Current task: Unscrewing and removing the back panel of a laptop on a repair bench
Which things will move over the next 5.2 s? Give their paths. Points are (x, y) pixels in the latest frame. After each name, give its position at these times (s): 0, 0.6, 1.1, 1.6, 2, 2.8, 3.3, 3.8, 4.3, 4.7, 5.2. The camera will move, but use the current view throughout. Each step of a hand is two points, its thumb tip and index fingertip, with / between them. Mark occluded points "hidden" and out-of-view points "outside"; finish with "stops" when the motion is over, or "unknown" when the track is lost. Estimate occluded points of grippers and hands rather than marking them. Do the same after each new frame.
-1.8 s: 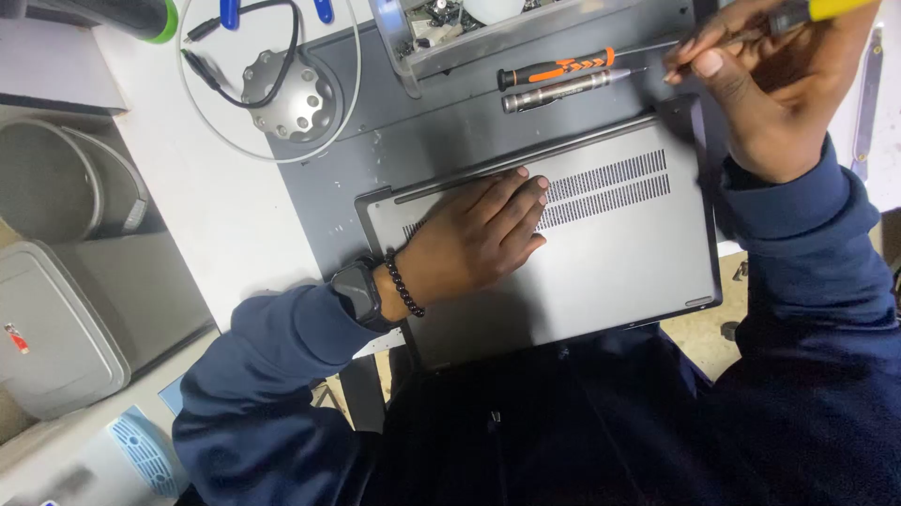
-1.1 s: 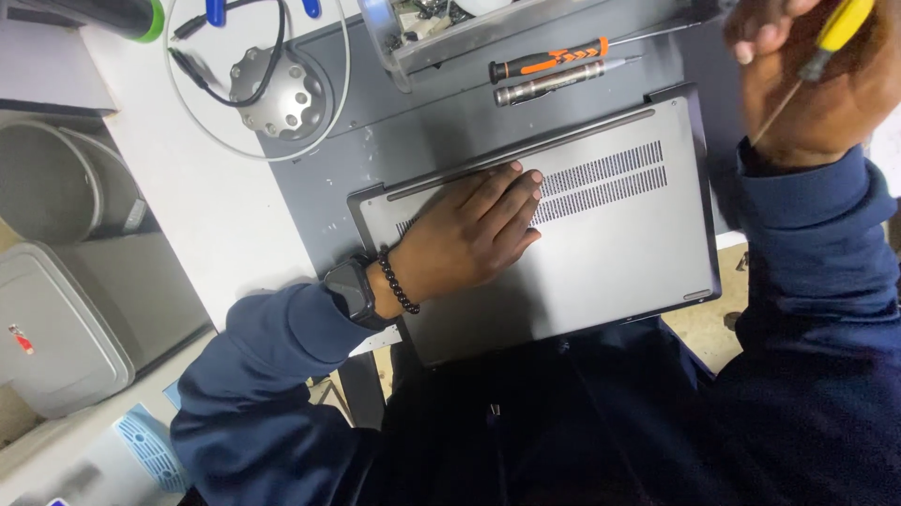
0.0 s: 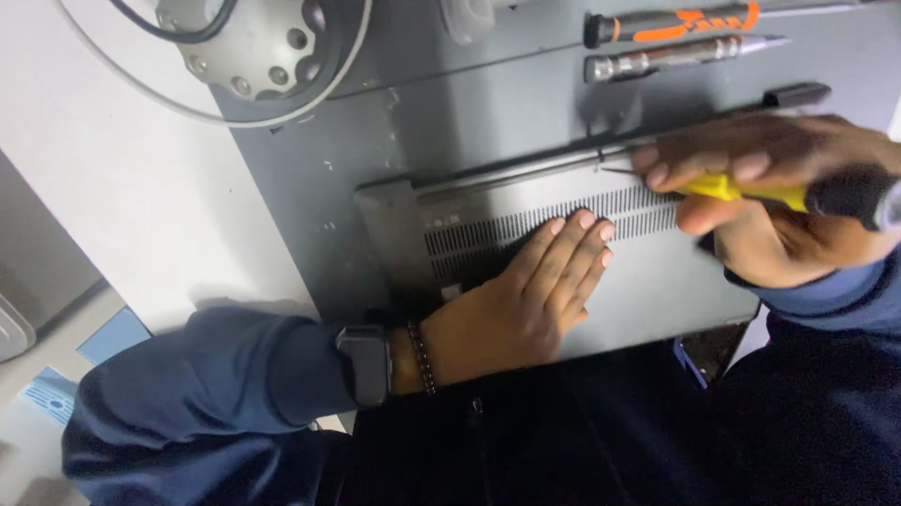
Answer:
yellow and black screwdriver: (753, 191) (743, 207) (718, 241) (726, 266) (725, 260) (673, 188) (644, 146) (634, 121) stops
left hand: (600, 312)/(611, 248) (587, 307)/(610, 247) (580, 307)/(604, 249) (581, 310)/(604, 251) (580, 306)/(605, 253) (596, 317)/(613, 251) (593, 356)/(608, 334) (543, 259)/(500, 258) (561, 277)/(522, 299) (576, 289)/(549, 310) (560, 296)/(559, 308)
right hand: (694, 213)/(730, 172) (737, 241)/(750, 189) (646, 278)/(704, 213) (664, 250)/(635, 239) (669, 259)/(655, 223) outside (665, 185)/(660, 138) (637, 457)/(666, 412) (599, 444)/(640, 409) (587, 417)/(633, 391) (582, 415)/(627, 389)

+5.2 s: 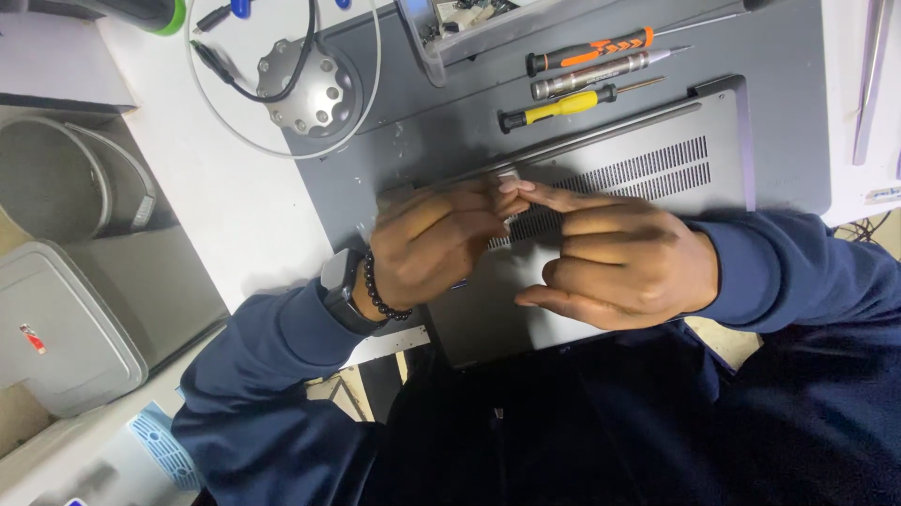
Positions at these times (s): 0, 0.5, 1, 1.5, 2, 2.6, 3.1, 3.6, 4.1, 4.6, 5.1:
left hand: (498, 214)/(499, 223) (502, 210)/(497, 228) (489, 236)/(500, 240) (488, 225)/(504, 220) (500, 227)/(520, 215) (497, 199)/(508, 195) (481, 206)/(509, 193) (497, 209)/(516, 194) (487, 226)/(516, 206) (483, 240)/(517, 216) (483, 250)/(518, 224)
right hand: (522, 302)/(562, 285) (535, 313)/(562, 295) (535, 318)/(564, 301) (514, 298)/(551, 286) (536, 302)/(568, 282) (523, 294)/(556, 274) (524, 290)/(554, 273) (528, 295)/(554, 279) (522, 308)/(550, 286) (516, 305)/(542, 285) (527, 316)/(544, 295)

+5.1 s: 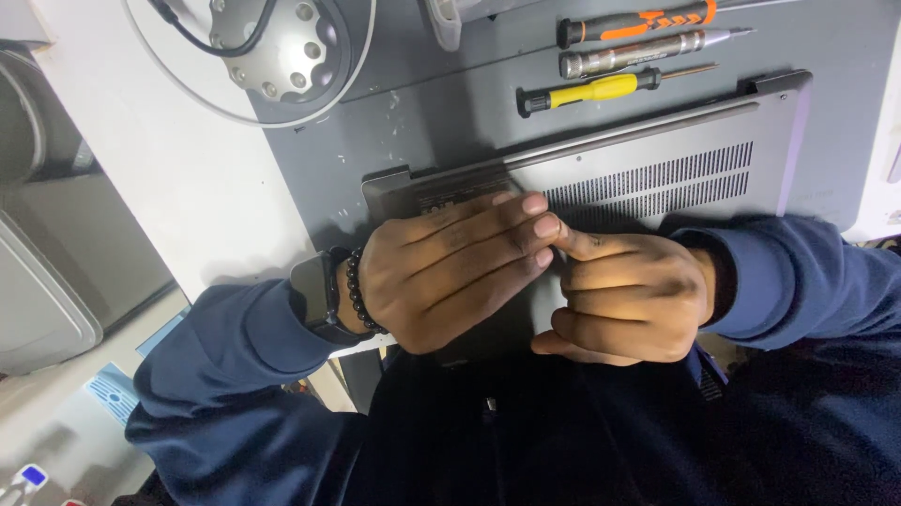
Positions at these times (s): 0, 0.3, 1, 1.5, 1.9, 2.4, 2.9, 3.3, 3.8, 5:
left hand: (505, 284)/(548, 253) (516, 262)/(548, 250) (514, 207)/(515, 216) (524, 208)/(516, 200) (505, 213)/(522, 218) (505, 212)/(528, 215) (519, 222)/(517, 223) (512, 232)/(496, 220) (496, 205)/(478, 211) (499, 190)/(497, 184)
right hand: (541, 347)/(560, 321) (541, 340)/(564, 317) (556, 338)/(583, 321) (559, 331)/(587, 316) (591, 331)/(611, 323) (587, 350)/(603, 332) (577, 368)/(589, 342) (531, 355)/(557, 330) (606, 356)/(617, 339) (615, 349)/(632, 334)

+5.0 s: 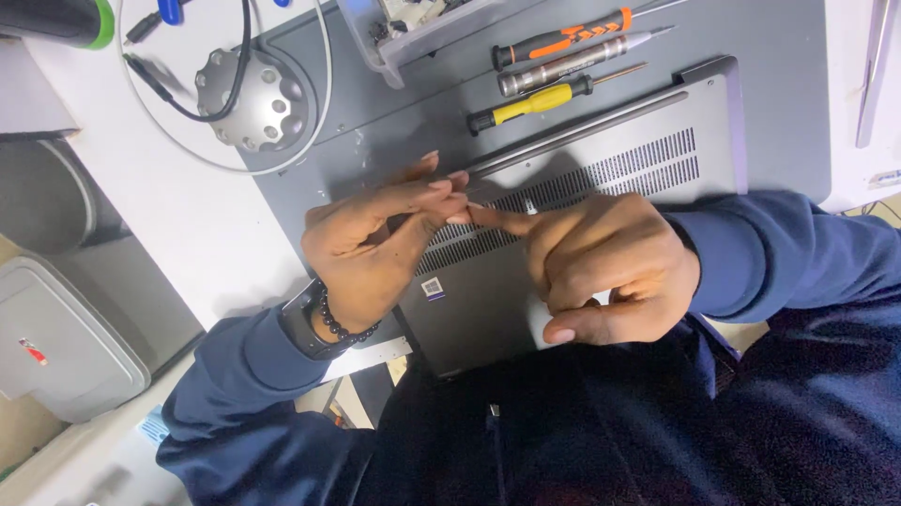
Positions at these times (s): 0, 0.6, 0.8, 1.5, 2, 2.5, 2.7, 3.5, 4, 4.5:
silver pen-style screwdriver: (574, 62) (574, 62) (574, 62) (574, 62) (574, 62) (574, 62) (574, 62) (574, 62) (577, 55) (604, 58)
left hand: (445, 203)/(441, 198) (456, 212)/(448, 202) (458, 214)/(448, 201) (465, 224)/(458, 213) (468, 249)/(477, 238) (467, 238)/(469, 214) (477, 260)/(496, 241) (474, 222)/(491, 206) (465, 199)/(474, 207) (470, 224)/(492, 221)
right hand: (546, 333)/(570, 319) (559, 335)/(581, 322) (566, 340)/(588, 327) (603, 321)/(620, 308) (642, 249)/(662, 275) (554, 302)/(598, 298) (529, 326)/(554, 309) (641, 28)/(665, 3) (643, 26)/(622, 21) (662, 12)/(642, 18)

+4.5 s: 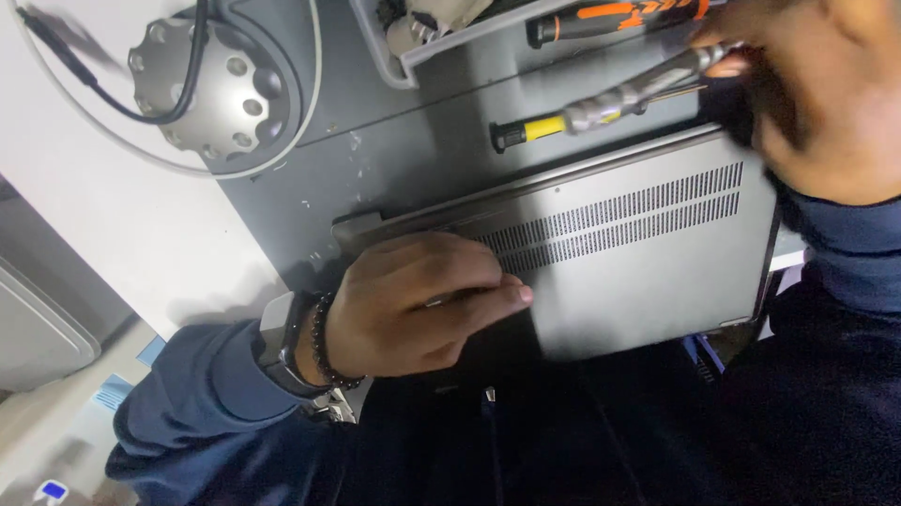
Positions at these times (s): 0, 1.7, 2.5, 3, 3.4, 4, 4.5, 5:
silver pen-style screwdriver: (659, 83) (887, 66) (691, 197) (684, 194) (744, 231) (675, 232) (627, 258) (623, 251)
left hand: (499, 298)/(526, 298) (554, 329)/(562, 255) (540, 301)/(547, 228) (536, 296)/(547, 225) (534, 293)/(543, 227) (535, 298)/(541, 229) (546, 309)/(553, 233) (544, 311)/(549, 239)
right hand: (733, 31)/(707, 34) outside/(848, 58) (705, 204)/(658, 191) (719, 177)/(648, 192) (688, 206)/(639, 217) (626, 195)/(599, 190) (585, 191)/(553, 209) (564, 227)/(560, 202)

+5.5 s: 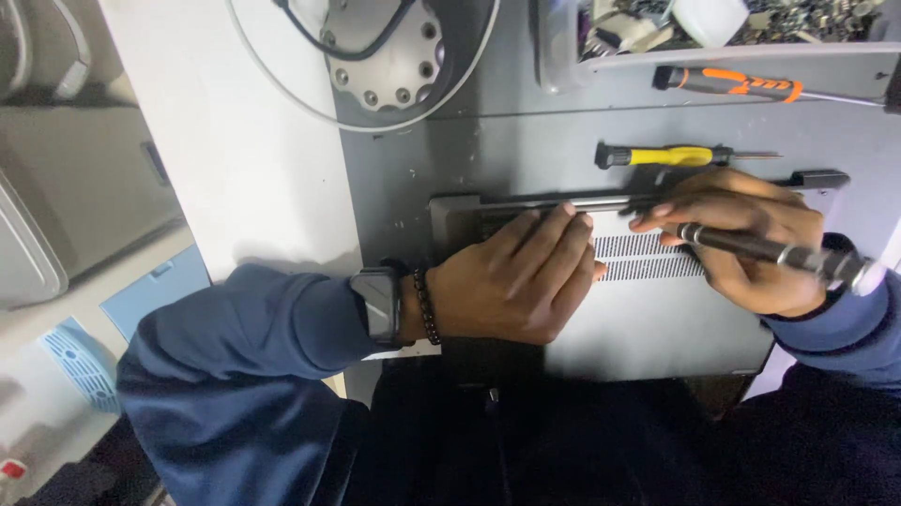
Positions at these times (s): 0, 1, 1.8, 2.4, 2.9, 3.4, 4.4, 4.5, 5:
silver pen-style screwdriver: (760, 249) (703, 111) (699, 142) stops
orange and black screwdriver: (732, 83) (732, 83) (732, 83) (732, 83) (742, 76) outside (880, 291) (876, 270) (864, 257)
left hand: (607, 274)/(586, 248) (618, 282)/(607, 251) (615, 284)/(609, 261) (622, 280)/(617, 257) (623, 292)/(621, 265) (610, 300)/(607, 279) (591, 380)/(601, 357) (583, 381)/(596, 356) (574, 384)/(597, 353)
right hand: (703, 215)/(672, 207) (772, 106)/(767, 93) (817, 112)/(828, 90) outside/(893, 57) outside/(885, 63) (900, 158)/outside (791, 316)/(789, 246) (790, 286)/(770, 236) (767, 246)/(754, 231)

